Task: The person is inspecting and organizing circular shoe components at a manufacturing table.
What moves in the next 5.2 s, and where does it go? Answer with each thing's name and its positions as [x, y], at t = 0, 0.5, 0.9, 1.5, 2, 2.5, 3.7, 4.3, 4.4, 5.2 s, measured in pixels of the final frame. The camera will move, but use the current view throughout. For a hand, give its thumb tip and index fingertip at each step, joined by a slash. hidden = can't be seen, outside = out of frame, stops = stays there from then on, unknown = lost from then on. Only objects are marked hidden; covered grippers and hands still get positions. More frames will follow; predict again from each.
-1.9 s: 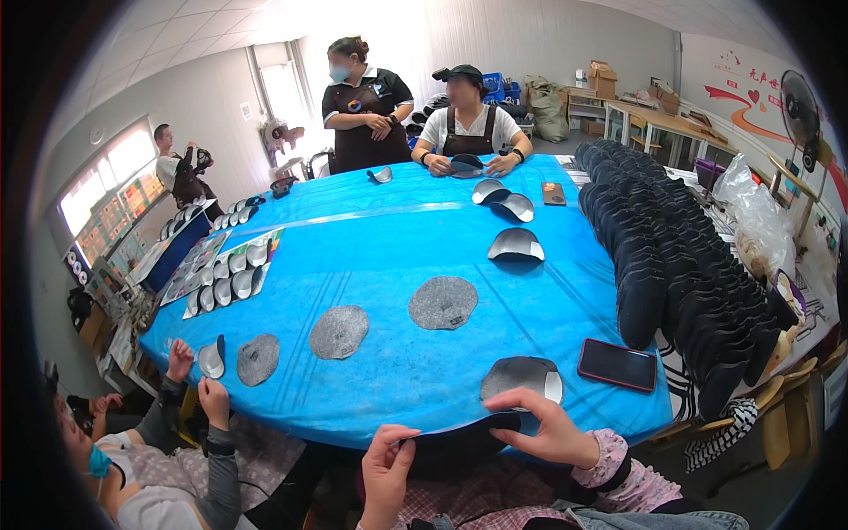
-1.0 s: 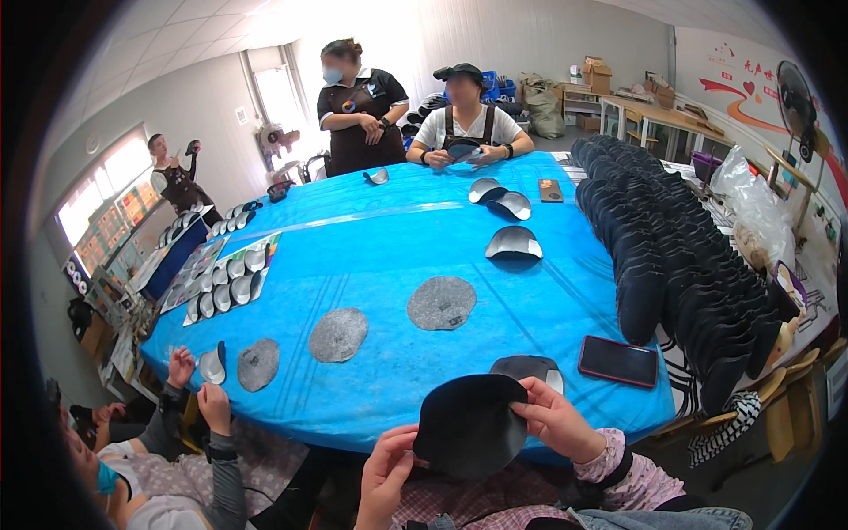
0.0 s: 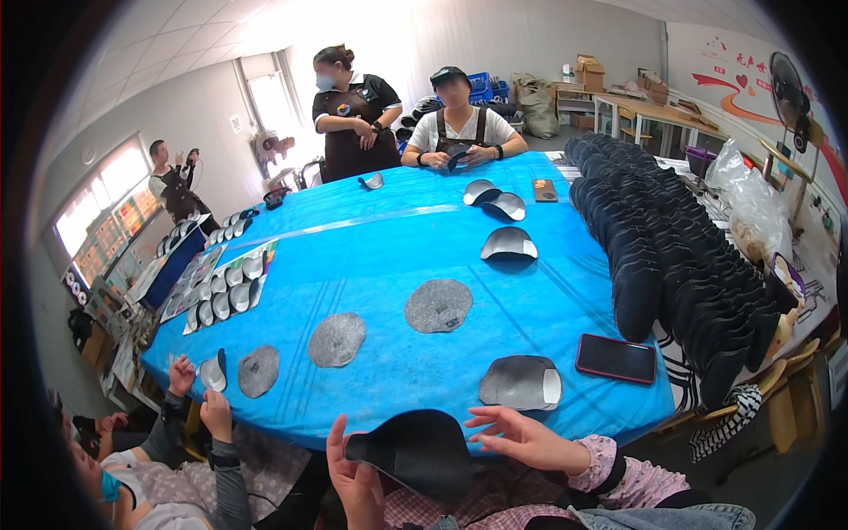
round black leather piece with gray backing: [417, 453] [455, 464] [463, 475] [460, 472] [455, 471] [450, 442] [452, 444] [530, 401] [552, 395] [606, 390]
left hand: [377, 458]/[340, 416] [452, 472]/[416, 425] [448, 474]/[414, 426] [451, 470]/[419, 420] [439, 468]/[419, 435] [435, 451]/[411, 415] [439, 451]/[422, 415] [492, 443]/[457, 377] [494, 433]/[468, 369] [530, 388]/[519, 356]
right hand: [485, 440]/[469, 410] [476, 479]/[465, 438] [479, 467]/[482, 455] [481, 454]/[483, 447] [477, 463]/[473, 446] [478, 419]/[477, 410] [471, 435]/[477, 413] [561, 400]/[571, 390] [583, 395]/[594, 385] [630, 375]/[638, 370]

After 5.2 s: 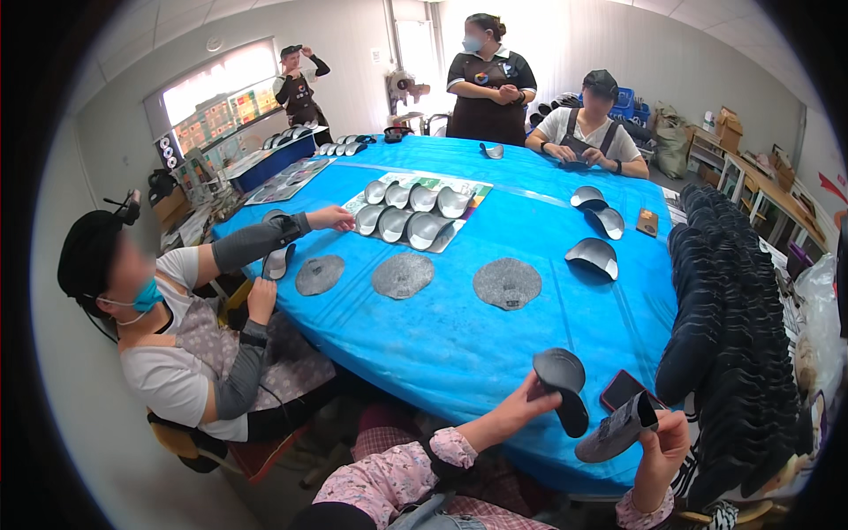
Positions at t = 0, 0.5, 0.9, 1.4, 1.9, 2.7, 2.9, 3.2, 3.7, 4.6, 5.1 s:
round black leather piece with gray backing: [617, 429] [618, 398] [629, 337] [655, 375] [662, 386] hidden hidden hidden [521, 391] [509, 390] [510, 386]
curved black shoe piece with gray and white lining: [562, 386] [509, 359] [591, 369] [636, 415] [644, 419] [648, 422] [646, 421] [642, 418] [533, 407] [500, 404] [499, 399]
left hand: [556, 394]/[561, 363] [498, 363]/[544, 340] [584, 442]/[558, 309] [618, 479]/[606, 358] [626, 484]/[613, 361] [625, 484]/[613, 364] [624, 486]/[611, 362] [622, 481]/[607, 358] [521, 427]/[498, 359] [494, 384]/[500, 375] [496, 379]/[499, 374]
right hand: [645, 425]/[654, 427] [654, 387]/[658, 396] [633, 353]/[632, 358] [630, 385]/[624, 379] [634, 397]/[640, 394] [638, 398]/[645, 398] [645, 399]/[651, 402] [640, 403]/[646, 403] [540, 398]/[545, 396] [504, 385]/[515, 381] [503, 383]/[513, 373]

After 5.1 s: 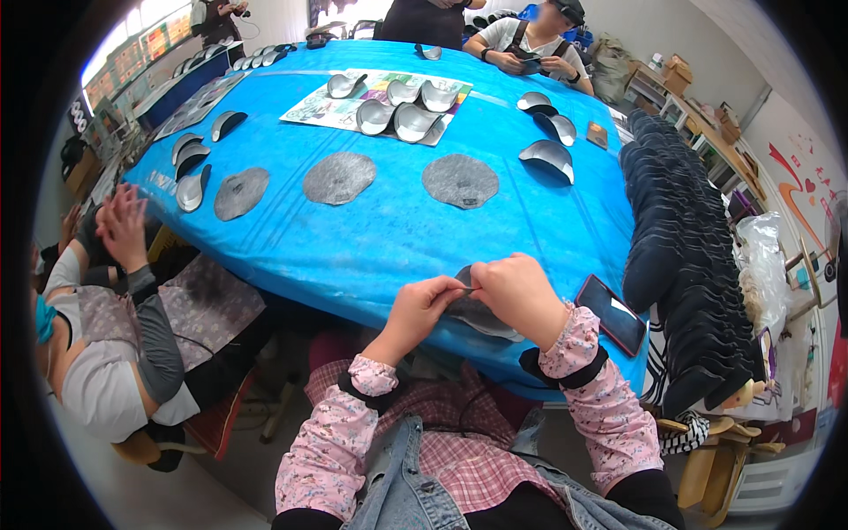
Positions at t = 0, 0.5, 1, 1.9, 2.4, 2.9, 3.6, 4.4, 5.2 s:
round black leather piece with gray backing: [477, 297] [500, 192] [525, 201] [530, 216] [526, 224] [473, 309] [471, 309] [515, 369] [515, 338]
curved black shoe piece with gray and white lining: [484, 315] [482, 246] [493, 252] [503, 263] [491, 268] [467, 333] [469, 333] [514, 398] [506, 384]
left hand: [458, 290]/[460, 285] [469, 248]/[485, 244] [482, 254]/[504, 253] [485, 252]/[505, 251] [481, 250]/[501, 241] [431, 313]/[436, 295] [431, 318]/[444, 280] [456, 361]/[494, 347] [480, 315]/[505, 297]
right hand: [471, 294]/[481, 282] [608, 182]/[588, 148] [564, 187]/[555, 185] [554, 244]/[560, 215] [558, 260]/[571, 238] [516, 359]/[513, 330] [512, 332]/[516, 298] [558, 372]/[539, 357] [557, 339]/[538, 307]

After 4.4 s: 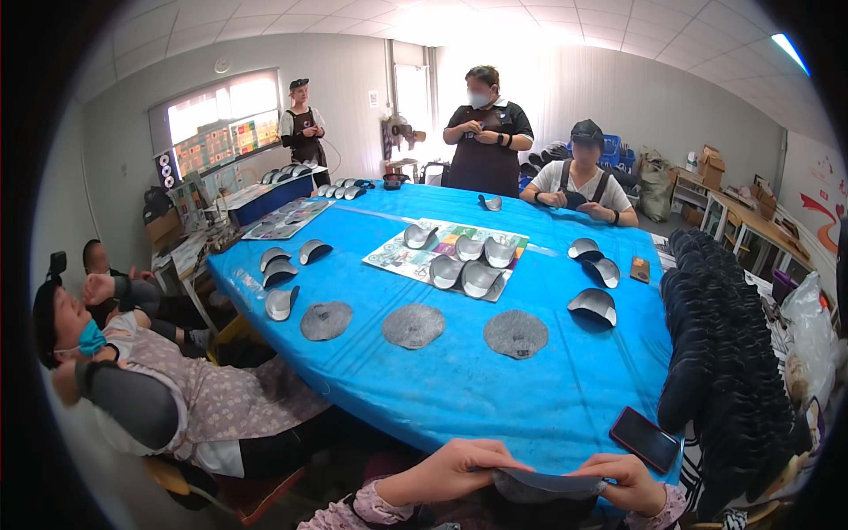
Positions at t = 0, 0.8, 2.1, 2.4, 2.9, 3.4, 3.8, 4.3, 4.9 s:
round black leather piece with gray backing: [546, 482] [538, 458] [538, 462] [537, 480] [546, 455] [518, 390] [503, 385] [497, 385] [507, 392]
curved black shoe piece with gray and white lining: [543, 505] [530, 492] [517, 502] [525, 513] [525, 494] [517, 403] [501, 399] [495, 399] [509, 405]
left hand: [498, 474]/[529, 464] [519, 439]/[538, 425] [525, 434]/[521, 430] [532, 451]/[521, 447] [520, 435]/[516, 427] [497, 387]/[495, 385] [484, 386]/[481, 385] [475, 385]/[473, 382] [484, 398]/[481, 380]
right hand: [585, 485]/[568, 473] [581, 457]/[565, 433] [589, 453]/[588, 452] [572, 456]/[571, 451] [590, 444]/[591, 459] unknown

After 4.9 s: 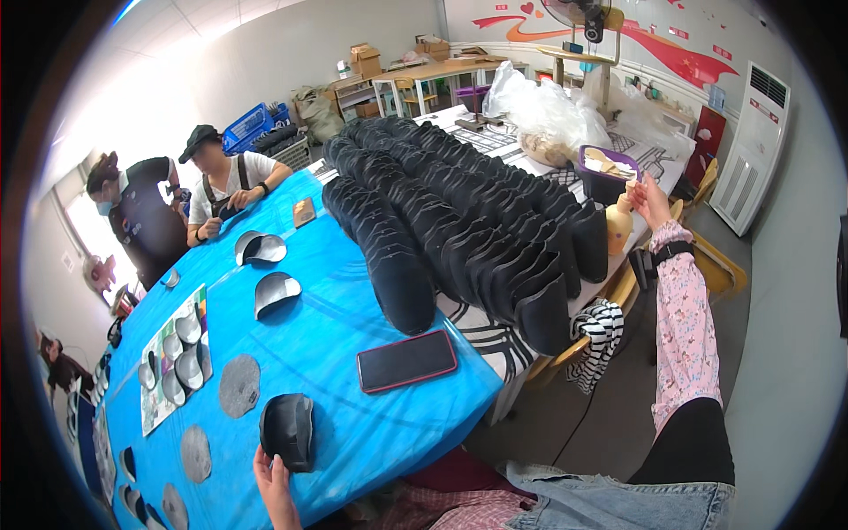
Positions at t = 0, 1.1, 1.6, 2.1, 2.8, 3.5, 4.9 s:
left hand: [274, 455]/[263, 442] outside/[237, 483] outside/[227, 491] outside/[205, 493] outside/[286, 456] outside/[193, 476] [320, 475]/[324, 470]
right hand: [645, 167]/[635, 180] outside/[261, 513] outside/[294, 485] outside/[295, 509] outside/[271, 486] outside [353, 471]/[344, 462]

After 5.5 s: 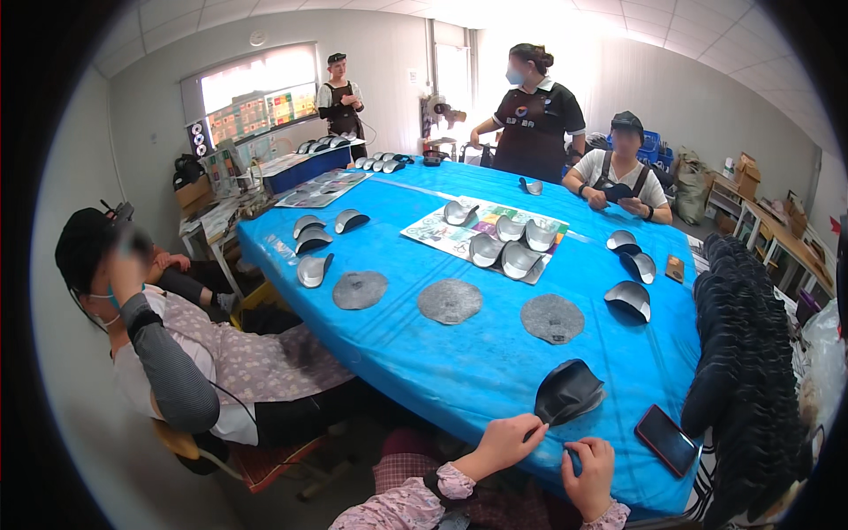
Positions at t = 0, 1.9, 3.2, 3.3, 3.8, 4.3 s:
right hand: [563, 456]/[569, 445] [571, 455]/[578, 441] [577, 461]/[583, 446] [565, 472]/[581, 427] outside/[524, 464] [796, 442]/[799, 428]

